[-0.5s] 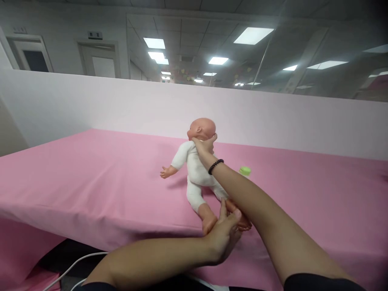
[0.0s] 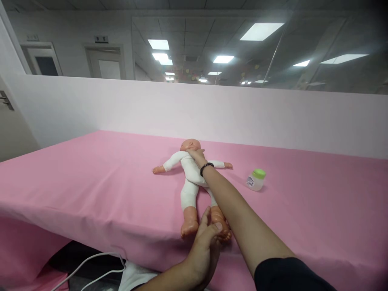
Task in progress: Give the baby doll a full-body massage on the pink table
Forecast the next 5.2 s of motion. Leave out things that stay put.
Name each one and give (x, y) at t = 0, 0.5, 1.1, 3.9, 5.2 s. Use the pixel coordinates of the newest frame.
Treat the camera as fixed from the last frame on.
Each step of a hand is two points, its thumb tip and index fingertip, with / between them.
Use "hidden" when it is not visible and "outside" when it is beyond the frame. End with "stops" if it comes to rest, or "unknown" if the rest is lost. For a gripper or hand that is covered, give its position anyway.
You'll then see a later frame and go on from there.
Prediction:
left hand: (222, 226)/(221, 207) (191, 227)/(189, 240) (185, 154)/(184, 155) (197, 174)/(195, 170) (199, 168)/(193, 167)

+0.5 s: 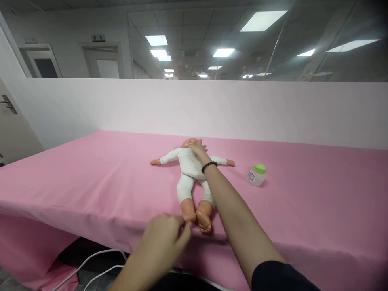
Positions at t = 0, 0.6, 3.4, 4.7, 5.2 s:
left hand: (191, 221)/(189, 233) (185, 151)/(184, 152) (197, 170)/(195, 166) (198, 164)/(193, 163) (194, 162)/(193, 162)

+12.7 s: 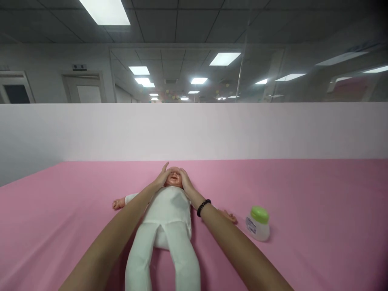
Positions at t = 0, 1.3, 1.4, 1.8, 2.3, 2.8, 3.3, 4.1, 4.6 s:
left hand: (174, 168)/(169, 163) (171, 170)/(170, 166) (170, 170)/(170, 166) (170, 170)/(170, 167) (169, 170)/(170, 167) (170, 170)/(170, 167) (170, 170)/(169, 166) (169, 184)/(169, 165) (169, 184)/(168, 165)
right hand: (178, 169)/(178, 167) (174, 171)/(176, 167) (175, 170)/(176, 167) (175, 170)/(176, 167) (176, 170)/(176, 167) (175, 171)/(176, 167) (174, 172)/(176, 166) (172, 181)/(175, 166) (171, 183)/(176, 166)

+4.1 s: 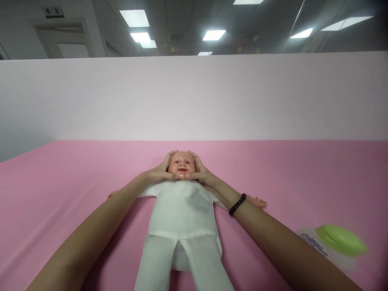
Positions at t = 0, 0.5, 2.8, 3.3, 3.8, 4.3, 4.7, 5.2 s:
left hand: (181, 178)/(179, 150) (181, 178)/(177, 149) (257, 211)/(295, 230) (264, 191)/(250, 164) (190, 207)/(191, 179) (178, 200)/(170, 178) (175, 211)/(186, 192) (175, 213)/(188, 199)
right hand: (186, 176)/(188, 151) (185, 178)/(189, 151) (285, 226)/(266, 209) (218, 246)/(211, 176) (192, 188)/(182, 172) (187, 203)/(190, 181) (187, 216)/(178, 194) (190, 218)/(178, 200)

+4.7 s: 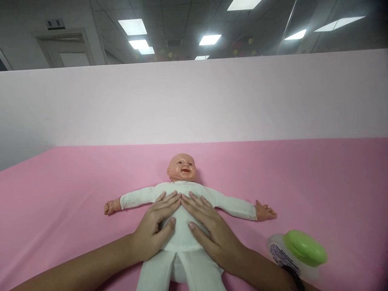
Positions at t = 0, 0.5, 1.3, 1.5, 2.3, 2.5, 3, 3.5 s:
left hand: (175, 219)/(186, 198) (175, 221)/(188, 206) (177, 216)/(175, 188) (175, 214)/(178, 192) (178, 220)/(190, 207) (180, 220)/(184, 193) (176, 216)/(172, 188) (180, 226)/(188, 198)
right hand: (188, 224)/(179, 200) (191, 226)/(178, 207) (189, 219)/(188, 190) (197, 212)/(191, 198) (193, 222)/(179, 205) (189, 222)/(181, 195) (194, 212)/(192, 190) (189, 220)/(183, 193)

